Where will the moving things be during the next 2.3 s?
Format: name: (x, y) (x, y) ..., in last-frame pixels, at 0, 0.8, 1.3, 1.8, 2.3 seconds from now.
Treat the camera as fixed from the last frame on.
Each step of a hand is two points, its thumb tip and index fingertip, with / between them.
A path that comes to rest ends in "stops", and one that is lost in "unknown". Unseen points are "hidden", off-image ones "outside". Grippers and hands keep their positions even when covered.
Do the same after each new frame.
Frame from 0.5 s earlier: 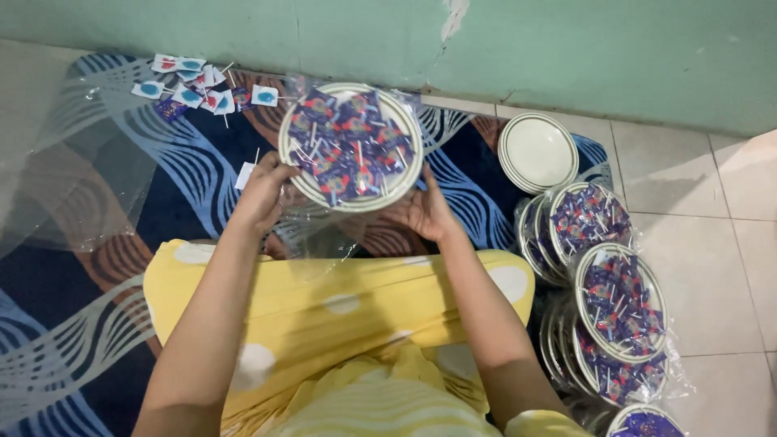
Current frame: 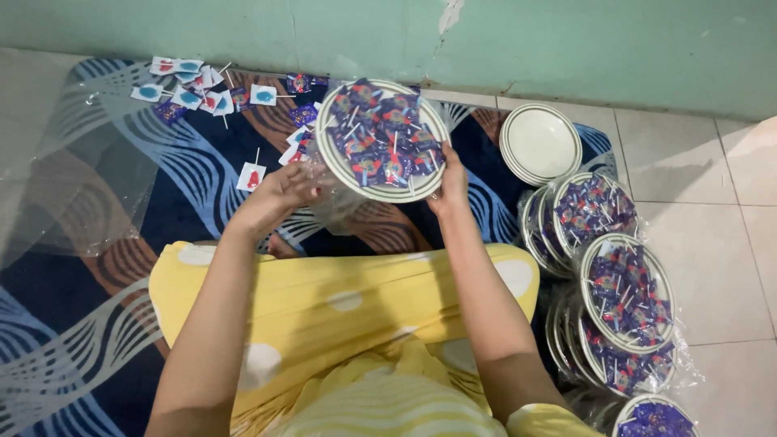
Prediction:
plastic-wrapped plate of purple lollipops: (382, 140) (392, 165) (543, 227) (644, 286) (648, 284)
left hand: (327, 194)/(325, 166) (325, 147)/(354, 136) (493, 210)/(495, 202) (596, 246)/(608, 230) (612, 242)/(614, 230)
right hand: (442, 141)/(428, 141) (455, 171)/(449, 166) (595, 269)/(608, 258) (697, 340)/(702, 332) (698, 339)/(706, 330)

